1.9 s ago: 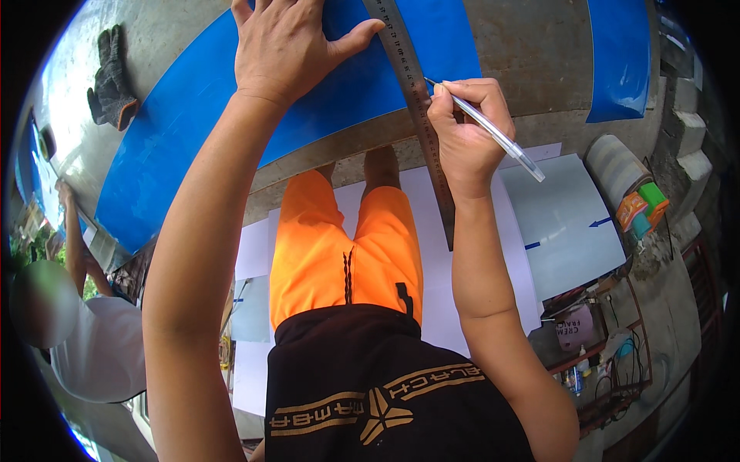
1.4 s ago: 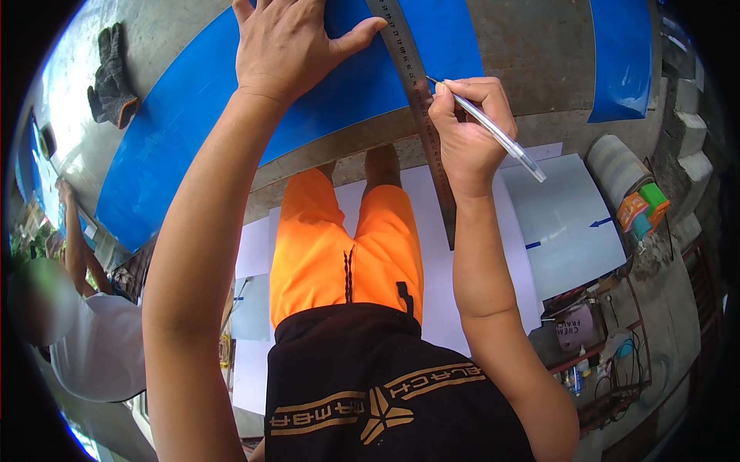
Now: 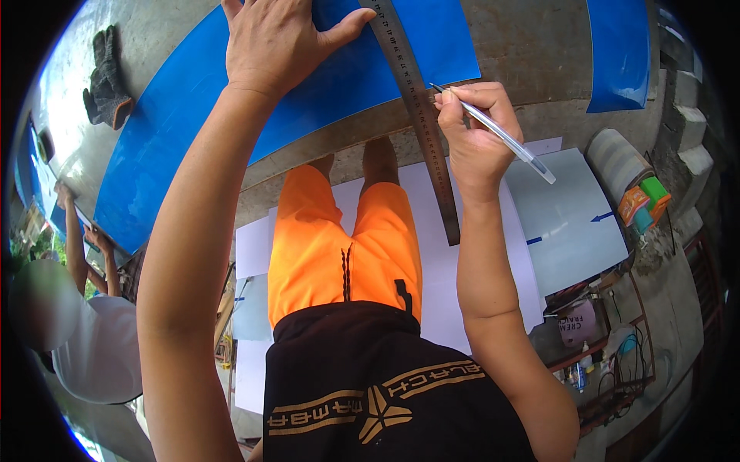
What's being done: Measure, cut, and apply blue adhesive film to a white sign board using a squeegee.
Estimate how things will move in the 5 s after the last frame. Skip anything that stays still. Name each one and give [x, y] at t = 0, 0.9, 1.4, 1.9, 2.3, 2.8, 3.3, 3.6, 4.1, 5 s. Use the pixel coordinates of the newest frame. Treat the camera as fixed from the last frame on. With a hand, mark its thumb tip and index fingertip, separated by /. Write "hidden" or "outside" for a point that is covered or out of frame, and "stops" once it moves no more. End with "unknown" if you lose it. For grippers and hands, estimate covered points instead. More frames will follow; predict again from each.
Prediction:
clear ballpoint pen: [495, 129] [481, 121] [525, 110] [540, 116] outside outside stops
right hand: [441, 94]/[454, 95] [438, 88]/[448, 87] [483, 82]/[484, 80] [489, 77]/[492, 74] outside [165, 16]/outside [80, 126]/[73, 117] [86, 108]/[80, 102] [90, 98]/[85, 100] [88, 103]/[82, 106]

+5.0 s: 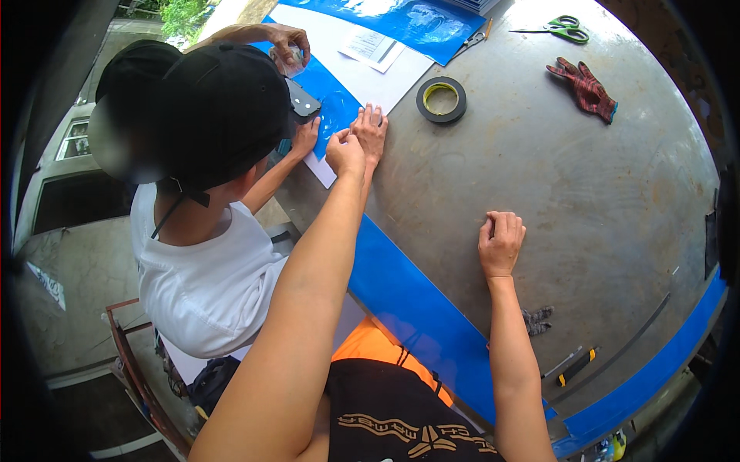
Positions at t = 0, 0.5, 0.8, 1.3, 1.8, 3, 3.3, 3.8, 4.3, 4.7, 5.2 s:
left hand: [348, 135]/[347, 132] [332, 141]/[335, 140] [332, 142]/[334, 142] [322, 138]/[312, 131] [328, 126]/[320, 112] [328, 130]/[325, 104] [332, 131]/[327, 106] [323, 127]/[328, 103] [319, 131]/[321, 104] [321, 129]/[328, 101] [320, 131]/[333, 104]
right hand: [490, 219]/[491, 215] [491, 221]/[491, 216] [492, 223]/[492, 217] [493, 224]/[492, 219] [486, 217]/[486, 210] [366, 108]/[358, 103] [362, 115]/[352, 108] [370, 122]/[357, 113] stops

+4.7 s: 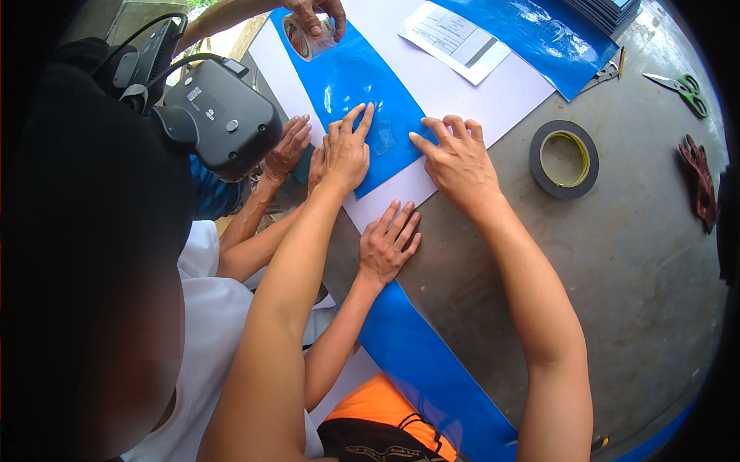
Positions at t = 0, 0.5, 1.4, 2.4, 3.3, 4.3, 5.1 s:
cream-handled scissors: [251, 94] [251, 94] [251, 94] [263, 106] [412, 202] [353, 222] [435, 76]
left hand: [357, 145]/[371, 106] [356, 148]/[379, 113] [288, 182]/[282, 171] [262, 115]/[263, 122] [417, 273]/[414, 225] [354, 209]/[392, 231] [380, 98]/[383, 98]
right hand: [435, 155]/[419, 136] [434, 154]/[418, 135] [497, 342]/[495, 329] [446, 267]/[440, 253] [416, 262]/[410, 237] [405, 273]/[403, 249] [476, 105]/[462, 71]

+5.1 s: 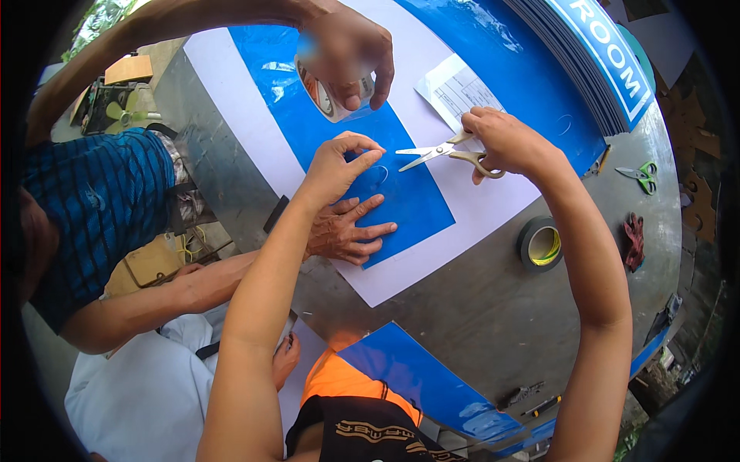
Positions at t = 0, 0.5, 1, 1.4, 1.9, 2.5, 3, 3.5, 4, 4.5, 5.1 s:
cream-handled scissors: [453, 151] [423, 154] [423, 156] [460, 157] [503, 199] stops
glossy blue adhesive film sheet: [332, 125] [332, 125] [332, 125] [332, 125] [332, 125] [341, 124] [310, 122] [312, 115] stops
left hand: [381, 156]/[380, 151] [379, 156]/[381, 156] [379, 155]/[381, 155] [370, 144]/[373, 128] [377, 215]/[369, 175] [375, 215]/[360, 176] [386, 225]/[367, 189] [391, 215]/[386, 177] [369, 251]/[360, 224] [365, 246]/[357, 218] [373, 248]/[366, 220]
right hand: [479, 180]/[470, 138] [457, 176]/[441, 134] [451, 172]/[445, 140] [493, 185]/[490, 145] [462, 237]/[478, 205] [391, 189]/[390, 151] [423, 181]/[445, 138] [430, 236]/[452, 206] [514, 310]/[517, 316] [515, 305]/[519, 309] [518, 306]/[522, 308]

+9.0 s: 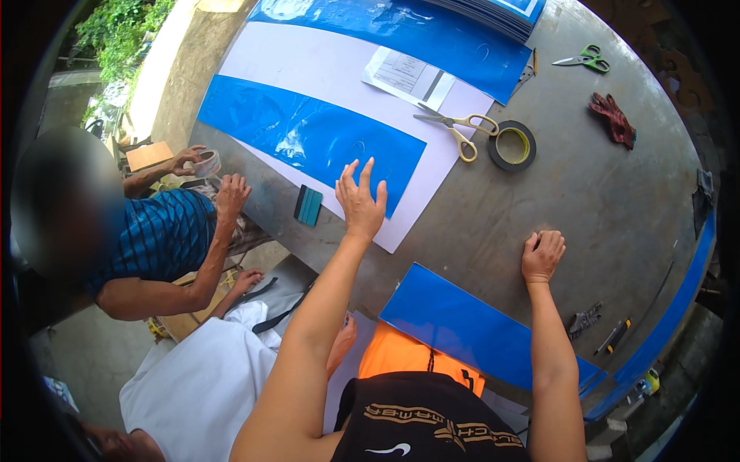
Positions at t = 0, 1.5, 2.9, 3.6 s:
left hand: [386, 184]/[374, 159] [388, 241]/[386, 226] [421, 304]/[423, 293] [435, 312]/[436, 303]
right hand: [534, 234]/[539, 238] [533, 287]/[533, 286] [528, 328]/[528, 326] [531, 324]/[533, 321]

